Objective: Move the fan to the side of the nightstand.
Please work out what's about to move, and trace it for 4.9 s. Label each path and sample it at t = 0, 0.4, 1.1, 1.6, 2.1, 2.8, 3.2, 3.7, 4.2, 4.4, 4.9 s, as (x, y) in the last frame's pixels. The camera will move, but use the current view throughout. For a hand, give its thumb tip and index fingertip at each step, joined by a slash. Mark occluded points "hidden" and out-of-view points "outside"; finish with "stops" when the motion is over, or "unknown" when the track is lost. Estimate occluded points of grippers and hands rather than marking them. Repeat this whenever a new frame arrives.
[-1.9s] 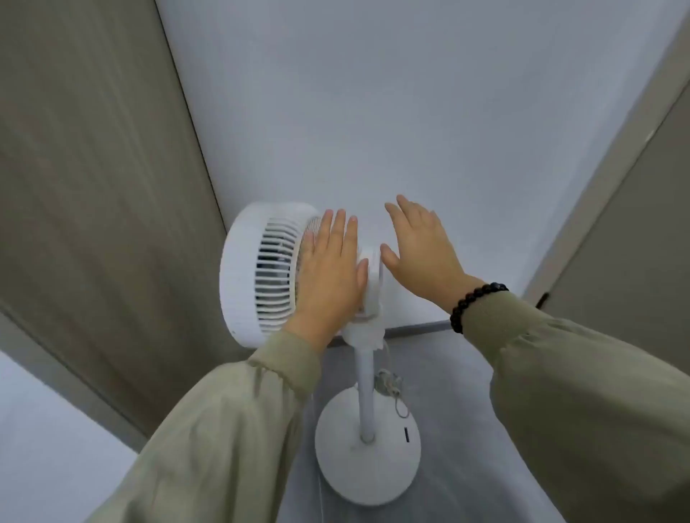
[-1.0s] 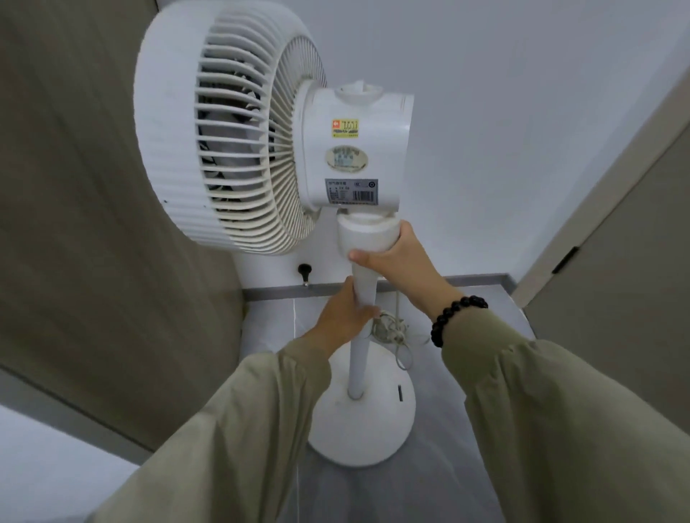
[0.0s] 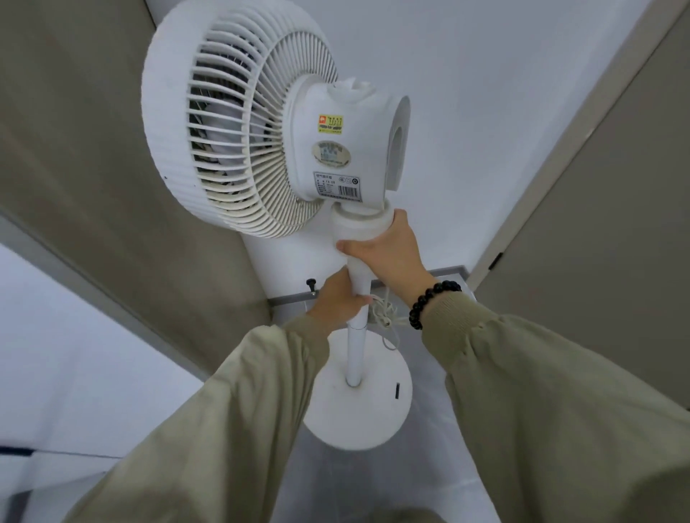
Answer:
white pedestal fan: (326, 189) (341, 146) outside hidden hidden hidden hidden hidden hidden hidden hidden
white fan power cord: (384, 314) (411, 352) outside outside outside hidden hidden hidden hidden hidden outside
left hand: (371, 298)/(360, 275) (391, 325)/(377, 287) outside/(315, 467) outside outside unknown
right hand: (337, 242)/(376, 214) (354, 247)/(410, 197) outside/(282, 401) unknown

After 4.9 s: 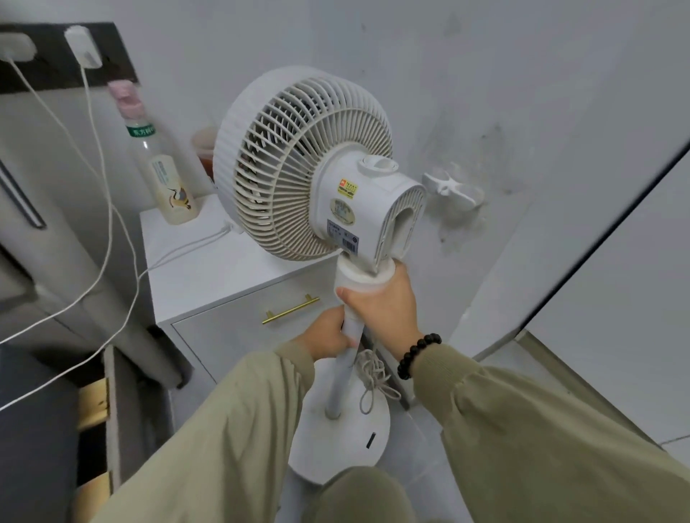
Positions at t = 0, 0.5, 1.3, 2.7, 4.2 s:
white pedestal fan: (336, 235) (328, 240) (301, 242) (292, 259) (299, 299)
white fan power cord: (373, 376) (363, 373) (330, 393) stops
left hand: (352, 340)/(359, 321) (352, 340)/(358, 316) (316, 315)/(317, 309) (142, 142)/(164, 130) (200, 162)/(222, 176)
right hand: (336, 290)/(369, 263) (337, 296)/(370, 268) (346, 290)/(379, 254) (350, 257)/(359, 199) (345, 228)/(351, 232)

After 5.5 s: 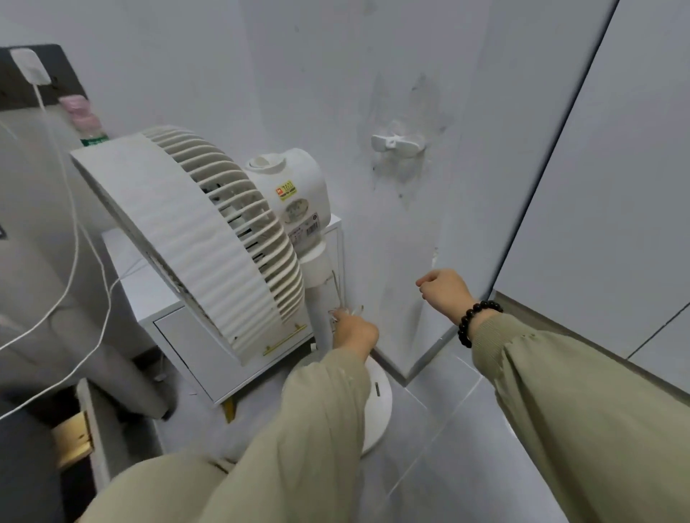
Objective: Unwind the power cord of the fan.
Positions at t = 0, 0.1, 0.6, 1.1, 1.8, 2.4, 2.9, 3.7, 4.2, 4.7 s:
white fan power cord: (343, 317) (343, 316) (397, 340) (431, 298) (431, 268) (429, 282) (434, 272) (436, 266) (441, 273) (435, 281)
left hand: (363, 329)/(336, 311) (362, 330)/(332, 298) (397, 323)/(404, 323) (416, 288)/(424, 291) (422, 266)/(431, 269) (420, 277)/(421, 283) (420, 267)/(424, 274) (420, 271)/(418, 230) (431, 280)/(433, 277) (430, 274)/(430, 277)
right hand: (429, 284)/(417, 285) (422, 291)/(411, 292) (431, 303)/(433, 316) (450, 268)/(450, 264) (435, 266)/(429, 269) (434, 274)/(433, 278) (439, 268)/(448, 267) (454, 259)/(451, 258) (458, 274)/(454, 267) (439, 276)/(441, 270)

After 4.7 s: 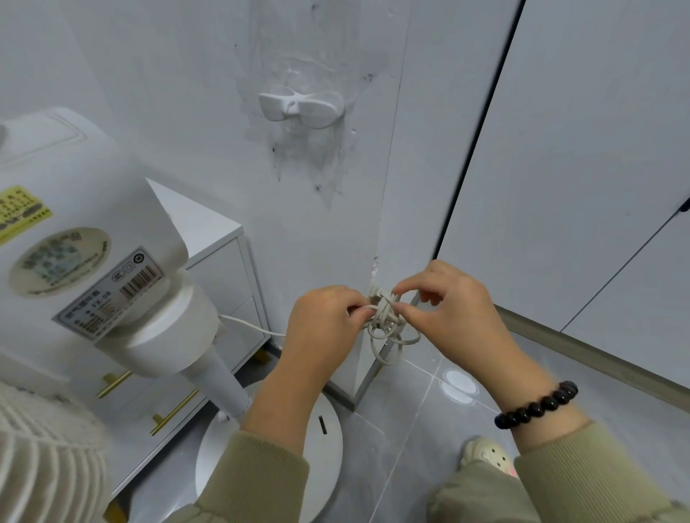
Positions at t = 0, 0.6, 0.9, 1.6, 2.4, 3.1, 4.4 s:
white fan power cord: (387, 320) (388, 307) (379, 314) (384, 316) (382, 321) (370, 308) (348, 292)
left hand: (375, 300)/(374, 302) (378, 300)/(365, 314) (353, 296)/(347, 320) (384, 312)/(376, 290) (359, 297)/(356, 299) (341, 296)/(351, 304) (296, 270)/(313, 268)
right hand: (389, 305)/(390, 294) (414, 287)/(416, 254) (417, 280)/(413, 251) (384, 306)/(383, 309) (398, 302)/(397, 310) (381, 300)/(383, 306) (406, 304)/(395, 304)

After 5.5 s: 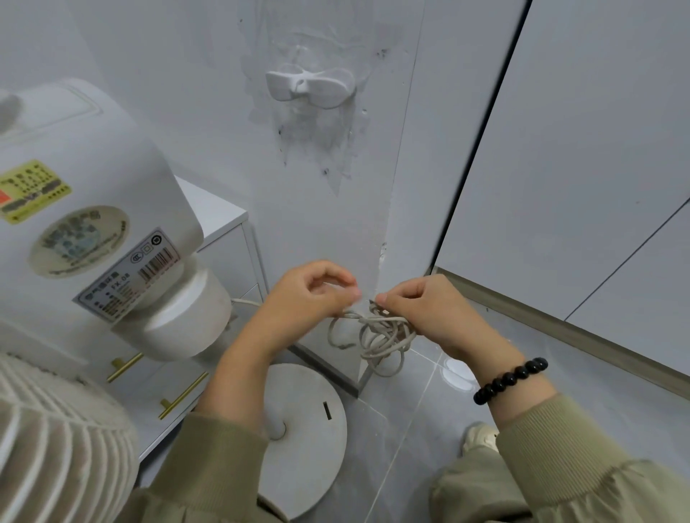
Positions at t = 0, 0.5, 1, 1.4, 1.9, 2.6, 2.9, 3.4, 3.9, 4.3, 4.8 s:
white fan power cord: (377, 334) (383, 316) (381, 307) (367, 306) (382, 301) (359, 302) (374, 303) (383, 318) (373, 325) (396, 328) (399, 327)
left hand: (356, 291)/(355, 285) (359, 292)/(354, 313) (346, 286)/(350, 309) (352, 288)/(360, 302) (342, 289)/(358, 308) (337, 301)/(348, 297) (324, 296)/(345, 291) (327, 295)/(362, 286) (328, 288)/(353, 277) (384, 335)/(394, 322) (387, 324)/(387, 332)
right hand: (375, 295)/(376, 314) (398, 261)/(396, 288) (420, 302)/(394, 278) (365, 312)/(370, 309) (420, 283)/(420, 292) (370, 311)/(366, 304) (396, 280)/(388, 290) (441, 258)/(425, 269) (402, 336)/(402, 330) (419, 313)/(422, 307) (414, 279)/(407, 306)

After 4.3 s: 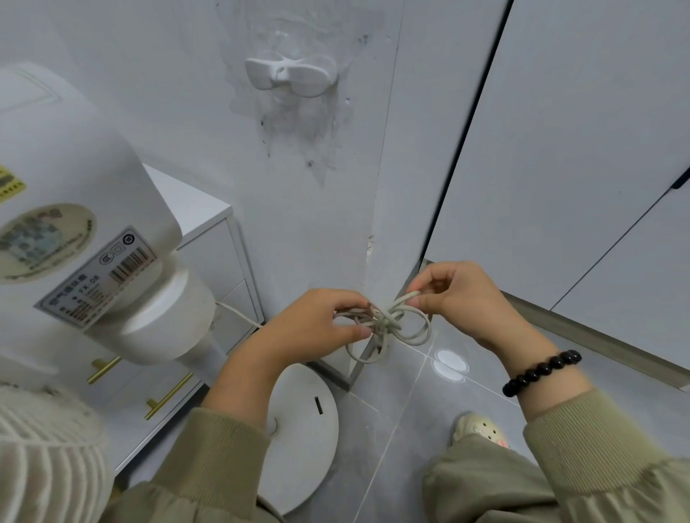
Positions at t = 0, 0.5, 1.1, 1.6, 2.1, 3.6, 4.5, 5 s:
white fan power cord: (384, 321) (387, 320) (394, 315) (387, 306) (397, 318) (395, 314) (370, 317) (358, 293)
left hand: (372, 328)/(382, 315) (375, 317)/(374, 325) (382, 307)/(385, 287) (347, 269)/(361, 272) (383, 286)/(377, 303) (381, 314)/(394, 283) (340, 282)/(341, 310) (332, 287)/(346, 288)
right hand: (407, 305)/(409, 300) (401, 271)/(394, 299) (411, 296)/(408, 305) (413, 312)/(404, 309) (404, 295)/(400, 302) (417, 274)/(409, 283) (386, 289)/(395, 302) (419, 276)/(407, 276)

